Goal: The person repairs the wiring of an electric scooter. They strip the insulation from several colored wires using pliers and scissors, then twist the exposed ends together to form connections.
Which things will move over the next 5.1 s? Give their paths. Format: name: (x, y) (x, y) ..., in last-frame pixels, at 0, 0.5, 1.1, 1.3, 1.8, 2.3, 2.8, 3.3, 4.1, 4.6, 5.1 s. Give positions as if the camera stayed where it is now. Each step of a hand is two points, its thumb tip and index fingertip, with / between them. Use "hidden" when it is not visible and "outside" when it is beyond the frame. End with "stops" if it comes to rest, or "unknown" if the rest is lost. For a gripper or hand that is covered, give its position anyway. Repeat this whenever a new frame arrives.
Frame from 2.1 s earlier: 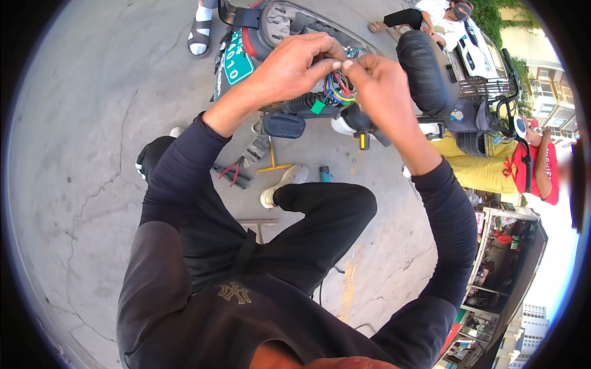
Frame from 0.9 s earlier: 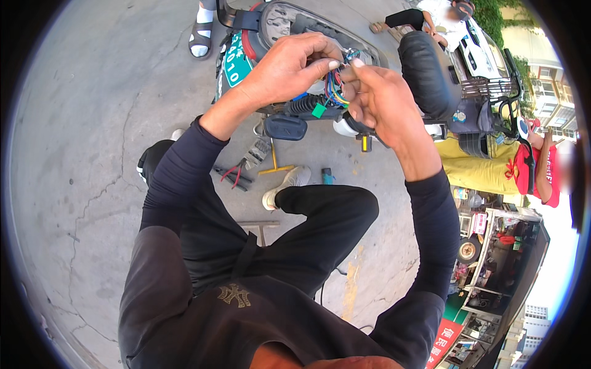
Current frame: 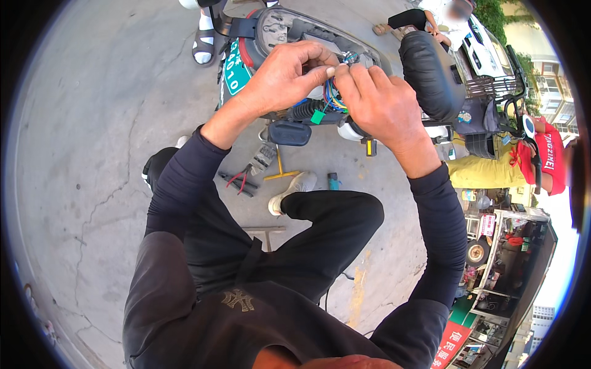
bundle of colored wires with connectors: (333, 95) (319, 91) (315, 88) (316, 87) (322, 91) (320, 92) (307, 90) (309, 89) (323, 96) (315, 84) (315, 84)
roll of black electrical tape: (456, 75) (456, 75) (456, 75) (456, 75) (456, 75) (456, 75) (456, 75) (456, 75) (456, 75) (456, 73) (434, 115)
left hand: (327, 71)/(332, 67) (321, 65)/(322, 61) (318, 63)/(318, 61) (317, 65)/(318, 59) (317, 66)/(328, 61) (319, 69)/(324, 62) (314, 61)/(318, 54) (310, 60)/(322, 52) (316, 65)/(312, 67) (283, 174)/(281, 153) unknown
right hand: (350, 83)/(348, 69) (327, 75)/(337, 59) (328, 71)/(333, 60) (329, 71)/(332, 64) (335, 71)/(325, 74) (334, 73)/(325, 73) (328, 69)/(321, 66) (330, 68)/(321, 68) (406, 76)/(411, 65) (457, 75)/(460, 65) (455, 125)/(448, 106)

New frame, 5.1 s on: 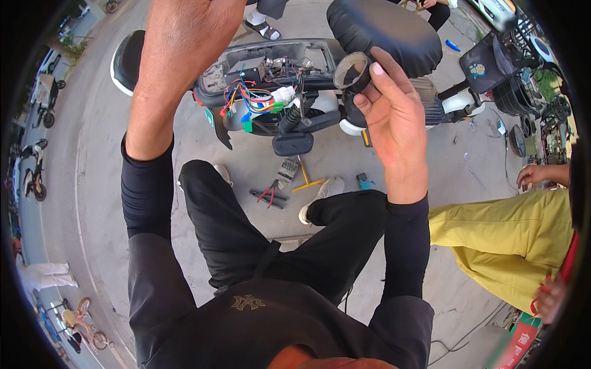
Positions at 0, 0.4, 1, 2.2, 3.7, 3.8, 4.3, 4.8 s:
roll of black electrical tape: (352, 72) (322, 99) (288, 125) (247, 133) (267, 133) (267, 132) (398, 16) (399, 27)
right hand: (379, 68)/(371, 52) (350, 86)/(338, 74) (303, 122)/(307, 112) (310, 146)/(317, 114) (285, 149)/(285, 148) (283, 147)/(284, 145) (293, 118)/(288, 125) (288, 122)/(284, 131)

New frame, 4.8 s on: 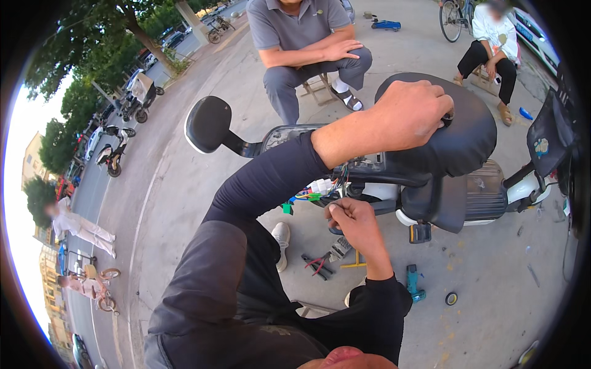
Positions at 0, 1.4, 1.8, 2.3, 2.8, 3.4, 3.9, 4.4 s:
short strip of black tape: (332, 208) (342, 236) (342, 234) (324, 243) (313, 201) (379, 234) (269, 257) (261, 260)
small folding stool: (314, 311) (328, 315) (310, 302) (294, 303) stops
left hand: (436, 123)/(443, 109) (312, 312)/(309, 312) (301, 311)/(299, 312) (310, 296)/(316, 289) (271, 221)/(281, 193) (358, 252)/(385, 217) (256, 268)/(272, 257) (249, 255)/(256, 251)
right hand: (332, 207)/(329, 214) (344, 232)/(335, 237) (343, 227)/(334, 233) (326, 229)/(318, 231) (316, 203)/(309, 189) (390, 221)/(402, 200) (275, 257)/(271, 227) (260, 255)/(252, 228)

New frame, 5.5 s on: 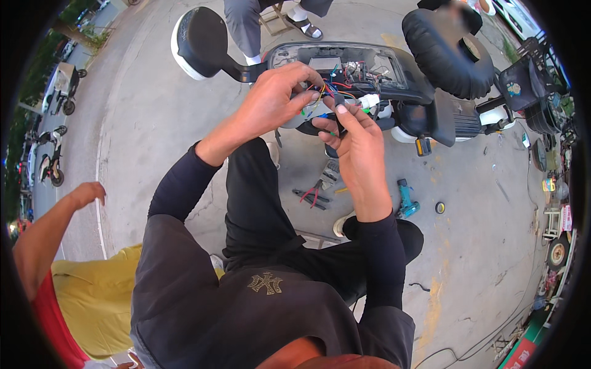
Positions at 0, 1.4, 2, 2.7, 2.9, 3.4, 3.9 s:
bundle of colored wires with connectors: (331, 98) (321, 103) (348, 98) (337, 102) (335, 104) (328, 105) (327, 101)
short strip of black tape: (339, 101) (325, 90) (330, 90) (336, 89) (338, 89) (334, 92) (333, 88)
left hand: (314, 93)/(319, 81) (319, 87)/(324, 83) (343, 90)/(344, 83) (333, 78)/(333, 75) (333, 84)/(331, 84) (332, 90)/(329, 91) (332, 91)/(326, 91)
right hand: (343, 105)/(334, 102) (330, 92)/(325, 93) (352, 84)/(349, 81) (346, 89)/(348, 89) (343, 96)/(342, 94) (340, 94)/(335, 95) (339, 92)/(334, 93)

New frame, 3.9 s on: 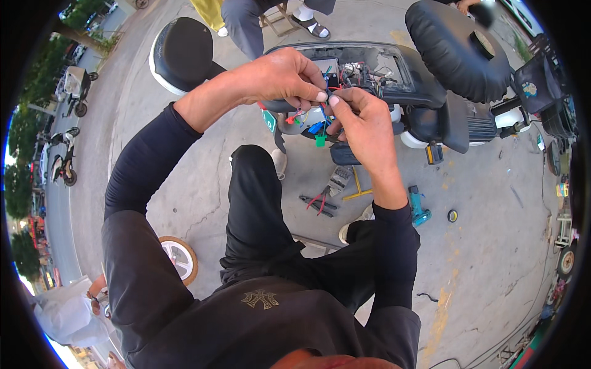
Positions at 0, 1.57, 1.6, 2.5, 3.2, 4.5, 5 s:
left hand: (326, 100)/(322, 99) (317, 92)/(317, 93) (317, 93)/(317, 94) (316, 93)/(318, 89) (323, 92)/(323, 89) (311, 96)/(313, 91) (315, 95)/(318, 87)
right hand: (335, 100)/(331, 101) (327, 89)/(322, 95) (327, 88)/(322, 94) (326, 81)/(324, 90) (327, 77)/(326, 93) (326, 80)/(330, 95) (326, 87)/(330, 93)

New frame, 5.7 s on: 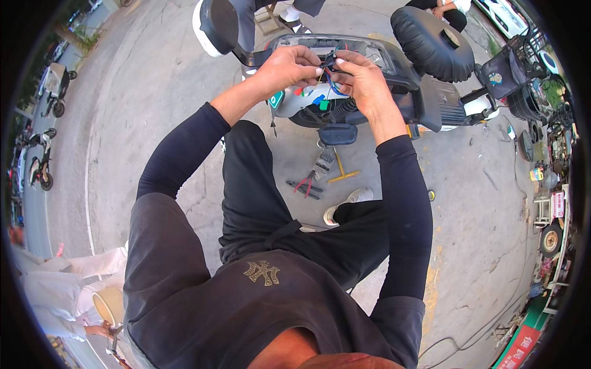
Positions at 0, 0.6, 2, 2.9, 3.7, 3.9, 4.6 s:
left hand: (321, 72)/(319, 66) (314, 68)/(315, 64) (314, 59)/(312, 60) (319, 62)/(319, 69) (329, 67)/(325, 70) (327, 66)/(320, 68) (318, 58)/(319, 51)
right hand: (341, 59)/(336, 59) (327, 63)/(326, 60) (323, 67)/(327, 64) (325, 62)/(328, 57) (332, 60)/(330, 58) stops

